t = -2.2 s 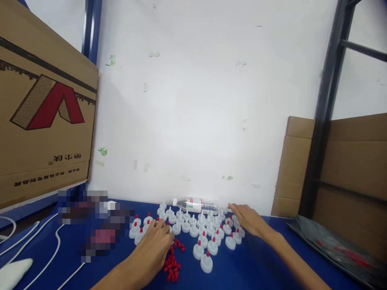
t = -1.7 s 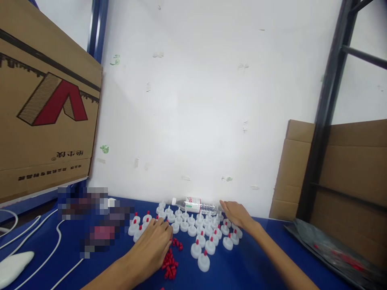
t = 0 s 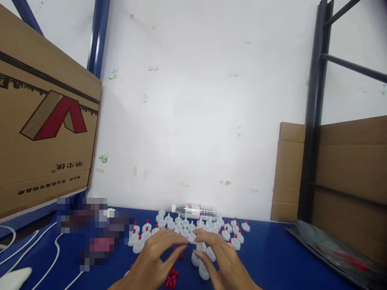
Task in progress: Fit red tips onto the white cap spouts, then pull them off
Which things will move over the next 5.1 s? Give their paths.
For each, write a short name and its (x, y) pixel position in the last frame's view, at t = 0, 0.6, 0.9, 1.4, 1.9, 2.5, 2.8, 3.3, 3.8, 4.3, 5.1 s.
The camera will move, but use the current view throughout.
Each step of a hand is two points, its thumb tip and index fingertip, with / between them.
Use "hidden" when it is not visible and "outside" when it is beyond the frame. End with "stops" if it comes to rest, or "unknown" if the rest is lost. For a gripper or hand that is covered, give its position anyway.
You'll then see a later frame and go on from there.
white spout cap: (200, 246) (197, 252) (198, 254) (197, 263) (227, 240) (245, 227) hidden hidden hidden hidden hidden
small red tip: hidden hidden (187, 250) (187, 260) (210, 217) hidden hidden hidden hidden hidden hidden
left hand: (183, 244)/(190, 245) (183, 245)/(193, 242) (181, 248)/(189, 259) (183, 258)/(185, 272) (177, 241)/(181, 248) (175, 250)/(179, 259) (174, 250)/(175, 264) (177, 251)/(175, 264) (174, 249)/(171, 261) (167, 251)/(169, 260) (182, 245)/(192, 241)
right hand: (202, 252)/(196, 241) (200, 259)/(194, 252) (204, 261)/(197, 267) (197, 273)/(196, 286) (217, 231)/(207, 224) (243, 228)/(244, 222) (240, 225)/(241, 221) (224, 219)/(219, 217) (224, 218)/(219, 223) (223, 215)/(220, 219) (212, 255)/(194, 259)

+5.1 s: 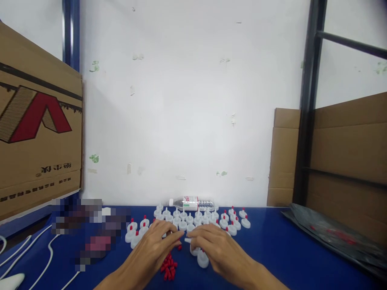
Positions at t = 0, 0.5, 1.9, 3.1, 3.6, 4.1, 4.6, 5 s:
white spout cap: (192, 241) (189, 245) (191, 244) (247, 211) (244, 211) hidden hidden hidden
small red tip: hidden hidden (183, 242) (245, 204) (240, 203) hidden hidden hidden
white spout cap: hidden hidden hidden hidden hidden hidden (207, 213) (191, 244)
left hand: (177, 238)/(188, 233) (182, 244)/(188, 246) (184, 242)/(187, 252) (156, 251)/(161, 252) (160, 244)/(166, 249) (157, 221)/(165, 226) (160, 226)/(173, 227) (175, 246)/(189, 247)
right hand: (208, 244)/(190, 250) (206, 249)/(194, 262) (194, 254)/(183, 249) (242, 214)/(243, 208) (241, 202)/(239, 206) unknown

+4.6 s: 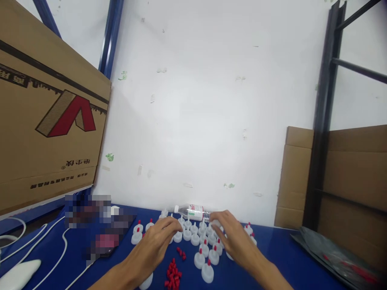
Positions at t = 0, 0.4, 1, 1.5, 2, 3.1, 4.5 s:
white spout cap: (215, 225) (201, 254) (205, 251) (204, 254) (208, 240) (196, 254) (233, 220)
small red tip: hidden hidden hidden hidden (196, 257) (194, 267) (223, 215)
left hand: (170, 231)/(182, 234) (186, 254)/(200, 257) (185, 253)/(200, 252) (190, 263)/(201, 263) (187, 262)/(199, 261) (193, 267)/(193, 232) (175, 251)/(186, 241)
right hand: (214, 225)/(209, 222) (191, 271)/(192, 238) (198, 268)/(195, 239) (203, 270)/(198, 248) (208, 243)/(199, 227) (184, 286)/(184, 244) (225, 214)/(222, 215)

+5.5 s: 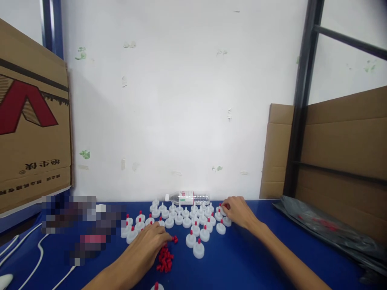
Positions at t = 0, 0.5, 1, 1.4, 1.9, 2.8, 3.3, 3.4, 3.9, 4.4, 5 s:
white spout cap: hidden hidden hidden (210, 208) (188, 234) (184, 243) (203, 209) (209, 202) hidden hidden hidden
small red tip: hidden hidden hidden hidden (175, 228) (174, 241) (196, 204) hidden hidden hidden hidden
left hand: (163, 239)/(173, 243) (163, 242)/(168, 251) (166, 234)/(169, 239) (169, 227)/(174, 225) (171, 229)/(179, 228) (172, 242)/(171, 254) (167, 230)/(169, 235) (164, 234)/(165, 240) (160, 242)/(162, 247) (164, 230)/(176, 229) (173, 232)/(179, 233)
right hand: (221, 209)/(221, 202) (220, 210)/(220, 203) (216, 199)/(217, 207) (209, 206)/(205, 207) (188, 242)/(183, 243) (187, 248)/(188, 263) (206, 214)/(195, 207) (209, 204)/(202, 199) (209, 207)/(209, 216) (210, 205)/(208, 211) (184, 245)/(180, 236)

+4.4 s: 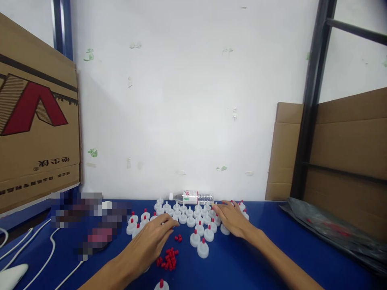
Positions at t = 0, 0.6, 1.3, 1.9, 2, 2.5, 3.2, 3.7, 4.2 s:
white spout cap: hidden (191, 236) (191, 238) (218, 200) hidden hidden hidden hidden hidden
small red tip: hidden (179, 231) (182, 235) (216, 193) (218, 195) hidden hidden hidden hidden
white spout cap: hidden hidden hidden hidden hidden hidden (202, 217) (206, 219) (190, 236)
left hand: (169, 228)/(180, 228) (178, 231)/(184, 231) (185, 231)/(180, 253) (169, 244)/(172, 247) (167, 248)/(170, 251) (166, 265)/(171, 260) (169, 272)/(172, 270) (171, 281)/(173, 280) (176, 224)/(184, 226)
right hand: (214, 205)/(212, 211) (188, 243)/(184, 235) (194, 244)/(189, 250) (216, 200)/(212, 197) (217, 202)/(213, 198) (217, 203)/(212, 202) (204, 222)/(195, 219) (203, 224)/(200, 217) (193, 241)/(180, 228)

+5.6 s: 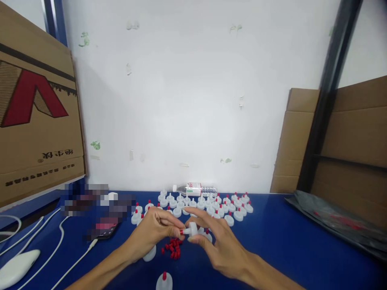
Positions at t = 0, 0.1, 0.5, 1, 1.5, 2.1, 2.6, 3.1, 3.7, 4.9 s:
white spout cap: (192, 230) (191, 228) (210, 206) (216, 202) hidden hidden hidden hidden hidden hidden
small red tip: (182, 232) (182, 230) (203, 199) (208, 197) hidden hidden hidden hidden hidden hidden
white spout cap: hidden hidden hidden hidden hidden (210, 200) (197, 221) (191, 224) (211, 206) hidden
small red tip: hidden hidden hidden (184, 226) (183, 225) (182, 213) (186, 217) (185, 223) (203, 200) hidden
left hand: (186, 231)/(184, 229) (186, 229)/(184, 229) (183, 219)/(189, 221) (177, 229)/(183, 234) (178, 224)/(182, 227) (180, 212)/(184, 214) (184, 217)/(190, 220) (175, 225)/(187, 225) (176, 219)/(190, 218) (174, 215)/(187, 212)
right hand: (192, 235)/(185, 209) (192, 236)/(184, 210) (209, 203)/(201, 200) (209, 199)/(207, 198) (207, 202)/(206, 209) (204, 203)/(202, 198) (194, 227)/(185, 214) (200, 232)/(193, 243) (210, 207)/(204, 210) (208, 202)/(205, 194)

